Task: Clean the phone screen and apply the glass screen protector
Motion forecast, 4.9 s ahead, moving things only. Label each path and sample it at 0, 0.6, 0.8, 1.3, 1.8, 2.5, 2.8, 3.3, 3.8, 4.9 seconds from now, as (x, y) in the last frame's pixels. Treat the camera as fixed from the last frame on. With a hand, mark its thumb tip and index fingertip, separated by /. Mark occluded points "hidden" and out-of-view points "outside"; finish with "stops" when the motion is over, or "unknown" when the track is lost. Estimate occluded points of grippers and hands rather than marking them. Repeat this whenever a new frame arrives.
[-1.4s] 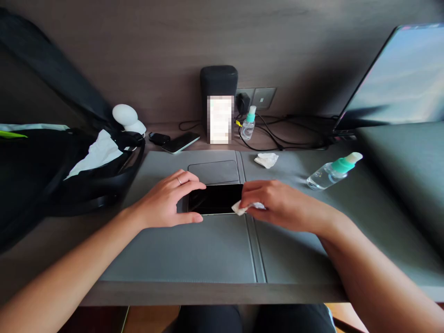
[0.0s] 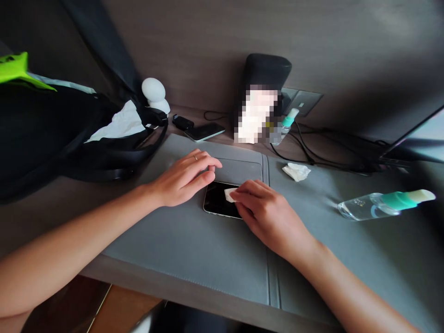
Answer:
folded white cleaning wipe: (231, 194) (243, 214) (212, 212) (242, 217) (201, 207) (262, 193) (276, 221) (261, 203) (268, 193) (290, 186)
left hand: (215, 176)/(221, 172) (203, 153)/(210, 160) (201, 152)/(210, 161) (200, 153)/(205, 163) (200, 157)/(207, 167) (215, 205)/(217, 188) (213, 215)/(224, 187) (211, 216)/(225, 187) (215, 213)/(226, 188) (218, 203)/(226, 177)
right hand: (237, 200)/(229, 203) (256, 223)/(237, 217) (221, 218)/(212, 221) (253, 226)/(236, 223) (210, 210)/(201, 212) (271, 198)/(259, 199) (289, 228)/(275, 232) (275, 210)/(259, 205) (284, 201)/(271, 193) (297, 187)/(290, 189)

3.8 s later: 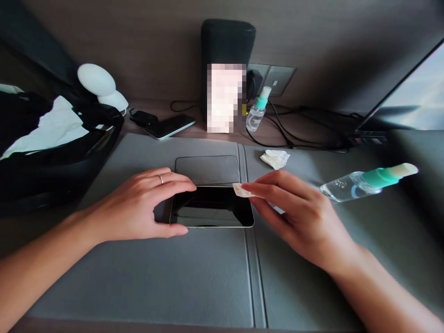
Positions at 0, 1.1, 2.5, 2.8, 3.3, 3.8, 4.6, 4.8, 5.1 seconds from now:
folded white cleaning wipe: (242, 191) (269, 175) (239, 190) (237, 295) (203, 254) (188, 258) (205, 196) (181, 257) (264, 164)
left hand: (186, 222)/(195, 189) (183, 212)/(190, 178) (182, 198)/(187, 191) (181, 193)/(185, 187) (168, 175)/(181, 173) (168, 175)/(181, 173) (169, 175)/(180, 174) (171, 176)/(181, 173) (165, 168)/(167, 165)
right hand: (261, 198)/(245, 190) (277, 176)/(269, 180) (250, 194)/(238, 194) (239, 265)/(226, 277) (217, 255)/(197, 258) (203, 268)/(180, 262) (219, 218)/(197, 208) (204, 258)/(185, 255) (271, 174)/(258, 172)

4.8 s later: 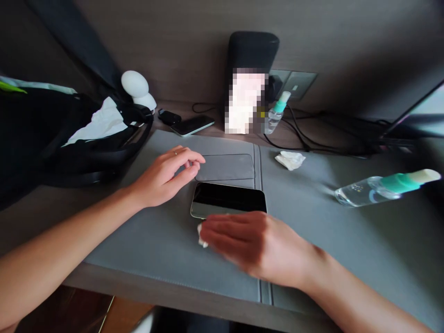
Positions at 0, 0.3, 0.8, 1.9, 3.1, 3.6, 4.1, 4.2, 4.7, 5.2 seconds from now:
folded white cleaning wipe: (202, 236) (279, 166) hidden hidden hidden (293, 179) stops
clear glass screen protector: (225, 166) (225, 166) (225, 166) (229, 165) (227, 180) (233, 201) (233, 204) stops
left hand: (197, 168)/(205, 166) (191, 161)/(193, 159) (188, 163)/(188, 161) (195, 162)/(197, 157) (201, 205)/(200, 173) (200, 213)/(198, 189) (200, 213)/(206, 192) stops
right hand: (224, 235)/(207, 232) (286, 174)/(273, 171) (257, 181)/(257, 160) (265, 177)/(265, 143) (254, 209)/(245, 185) (254, 221)/(244, 199) (253, 223)/(242, 201) (253, 225)/(242, 201) stops

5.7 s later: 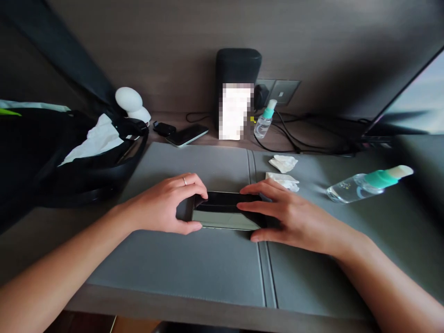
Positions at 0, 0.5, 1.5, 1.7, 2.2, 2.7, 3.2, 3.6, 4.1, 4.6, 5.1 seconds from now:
folded white cleaning wipe: (284, 181) (284, 181) (277, 183) (273, 182) (253, 213) (240, 209) (194, 202) (234, 206) (255, 209) (197, 205) (224, 207)
left hand: (196, 219)/(205, 199) (197, 219)/(207, 198) (199, 221)/(206, 198) (199, 222)/(207, 197) (201, 224)/(208, 199) (202, 226)/(204, 199) (199, 225)/(201, 191) (199, 226)/(202, 196) (201, 225)/(204, 196) (201, 226)/(209, 191) (197, 227)/(207, 189)
right hand: (252, 234)/(237, 205) (253, 228)/(237, 203) (287, 183)/(282, 176) (283, 190)/(275, 185) (270, 210)/(259, 217) (246, 213)/(239, 217) (191, 207)/(196, 217) (234, 212)/(235, 219) (256, 214)/(254, 220) (200, 213)/(203, 220) (229, 211)/(228, 215)

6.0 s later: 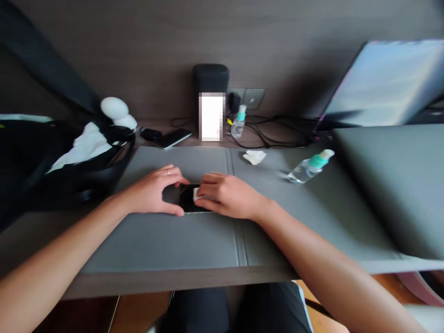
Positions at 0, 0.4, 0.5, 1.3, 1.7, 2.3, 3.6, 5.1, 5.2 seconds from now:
folded white cleaning wipe: (197, 194) (193, 201) (193, 198) (176, 194) (176, 195) (177, 205) (198, 197) (217, 189) (220, 190)
right hand: (194, 202)/(196, 200) (194, 205)/(193, 203) (196, 204)/(195, 205) (182, 198)/(184, 203) (178, 199)/(180, 203) (180, 208)/(182, 213) (203, 196)/(199, 204) (218, 193)/(217, 197) (221, 191)/(222, 198)

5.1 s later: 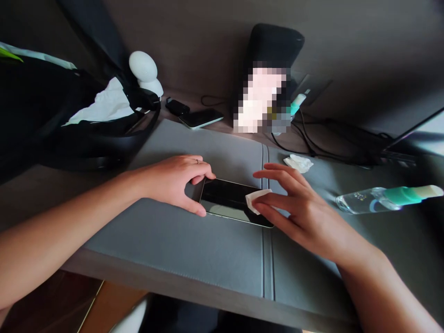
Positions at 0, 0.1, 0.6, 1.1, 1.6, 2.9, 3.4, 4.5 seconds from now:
folded white cleaning wipe: (256, 200) (260, 203) (261, 201) (258, 202) (264, 197) (252, 201) (245, 200) (204, 178)
left hand: (205, 214)/(209, 184) (204, 214)/(209, 184) (203, 212)/(210, 186) (205, 216)/(213, 185) (205, 212)/(210, 185) (206, 211)/(212, 183) (205, 211)/(212, 183) (203, 225)/(216, 176)
right hand: (259, 206)/(254, 210) (262, 205)/(259, 211) (268, 204)/(260, 204) (262, 213)/(261, 218) (274, 205)/(259, 199) (265, 209)/(251, 216) (241, 274)/(240, 192) (178, 285)/(203, 182)

